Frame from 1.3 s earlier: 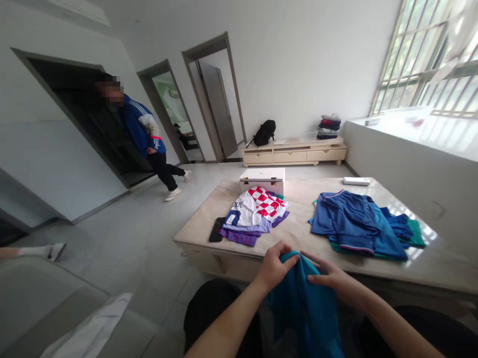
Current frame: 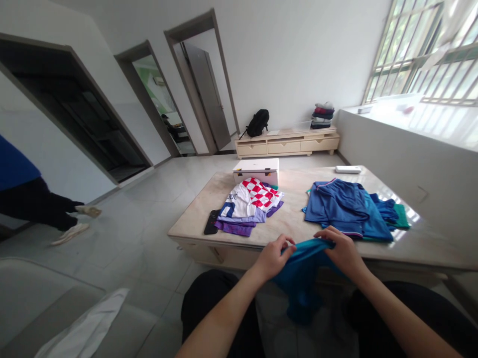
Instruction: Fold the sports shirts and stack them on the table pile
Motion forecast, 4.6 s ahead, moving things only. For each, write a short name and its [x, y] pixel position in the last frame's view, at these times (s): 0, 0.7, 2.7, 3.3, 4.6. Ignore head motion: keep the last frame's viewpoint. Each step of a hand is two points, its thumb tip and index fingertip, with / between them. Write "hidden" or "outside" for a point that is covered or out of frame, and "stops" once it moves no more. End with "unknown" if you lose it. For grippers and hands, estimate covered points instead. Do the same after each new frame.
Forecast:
teal sports garment: [303, 273] [319, 264] outside [301, 343] [323, 327]
left hand: [297, 249]/[295, 246] [273, 269]/[272, 266] [234, 270]/[248, 275] [302, 244]/[308, 236] [306, 289]/[310, 276]
right hand: [324, 246]/[314, 240] [349, 236]/[337, 228] outside/[465, 315] [311, 265]/[303, 250] [337, 268]/[322, 263]

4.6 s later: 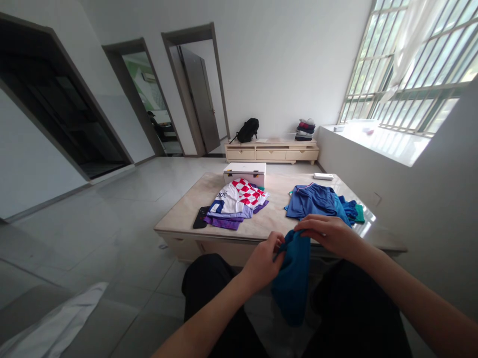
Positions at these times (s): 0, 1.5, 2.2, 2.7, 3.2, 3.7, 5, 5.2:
teal sports garment: [293, 274] [298, 277] [299, 273] [302, 269] [300, 263] [300, 262] [286, 236] [289, 235]
left hand: [283, 254]/[286, 244] [295, 258]/[294, 259] [289, 264]/[296, 262] [294, 285]/[295, 286] [270, 265]/[273, 268] [268, 261]/[265, 264] [256, 197]/[250, 198] [258, 197]/[254, 197]
right hand: [304, 232]/[295, 230] [310, 236]/[298, 236] [311, 236]/[299, 238] [313, 234]/[303, 236] [317, 225]/[308, 225] [318, 227]/[310, 227] [335, 195]/[328, 195] [340, 194]/[334, 192]

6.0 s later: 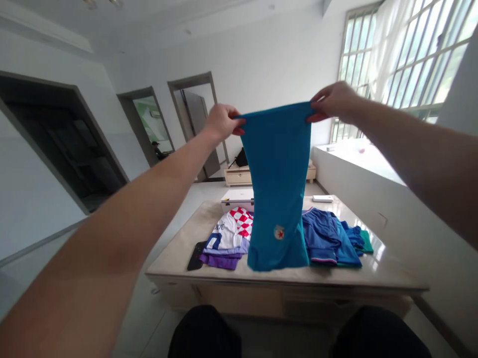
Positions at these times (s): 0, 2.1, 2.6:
teal sports garment: [278, 189] [281, 237] [287, 286]
left hand: [251, 120]/[246, 121] [272, 248]/[267, 247] [257, 292]/[251, 284]
right hand: [313, 105]/[318, 112] [296, 255]/[298, 256] [316, 307]/[319, 310]

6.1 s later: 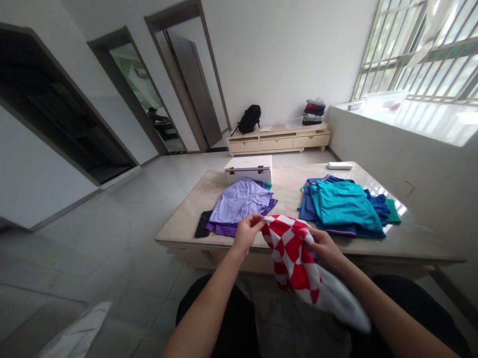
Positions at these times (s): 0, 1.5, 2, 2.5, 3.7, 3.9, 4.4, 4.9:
red and white checkered jersey: [302, 264] [306, 239] [295, 251] [293, 245] [314, 261] [314, 256] [295, 254] [287, 270]
left hand: [270, 222]/[266, 222] [299, 251]/[298, 253] [281, 225]/[284, 224] [278, 222]/[278, 221] [287, 274]/[288, 275] [275, 255]/[281, 261] [275, 228]/[274, 233] [294, 247]/[289, 255]
right hand: [301, 240]/[295, 235] [316, 221]/[316, 218] [312, 225]/[312, 224] [299, 235]/[300, 234] [327, 218]/[326, 219] [334, 213]/[334, 212] [319, 224]/[323, 230] [296, 247]/[293, 252]

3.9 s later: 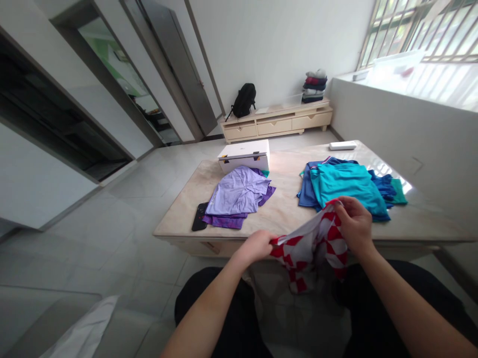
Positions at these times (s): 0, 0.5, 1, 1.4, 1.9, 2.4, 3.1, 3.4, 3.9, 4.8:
red and white checkered jersey: [312, 247] [292, 245] [284, 263] [285, 263] [284, 260] [286, 251] [315, 288] [309, 305] [301, 304] outside
left hand: [272, 248]/[278, 253] [271, 220]/[270, 225] [290, 239]/[286, 247] [294, 252]/[285, 247] [279, 240]/[285, 243] [270, 225]/[276, 227] [267, 221]/[277, 213] [265, 217]/[275, 219] [274, 249]/[277, 234] [267, 297]/[269, 301]
right hand: [335, 202]/[335, 200] [318, 213]/[323, 219] [292, 239]/[290, 244] [293, 236]/[290, 248] [302, 253]/[289, 248] [306, 239]/[306, 239] [337, 231]/[350, 227] [331, 234]/[310, 194] unknown

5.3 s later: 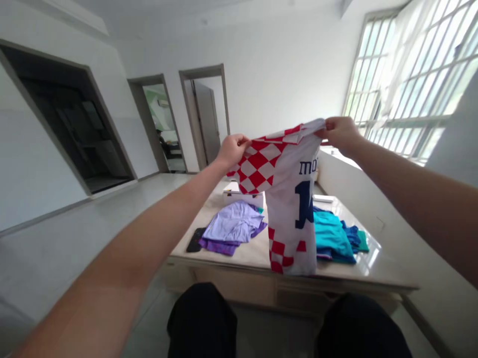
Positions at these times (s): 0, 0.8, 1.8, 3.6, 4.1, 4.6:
red and white checkered jersey: [288, 194] [278, 271] [270, 247] [323, 223] stops
lavender sports garment: [233, 223] [233, 223] [233, 223] [236, 218] [245, 217] [289, 306]
left hand: [253, 137]/[251, 142] [252, 275]/[253, 282] [272, 271]/[271, 273] [239, 230]/[236, 228] [257, 227]/[258, 231] [276, 279]/[276, 275]
right hand: [317, 125]/[317, 128] [319, 290]/[307, 287] [292, 271]/[294, 273] unknown

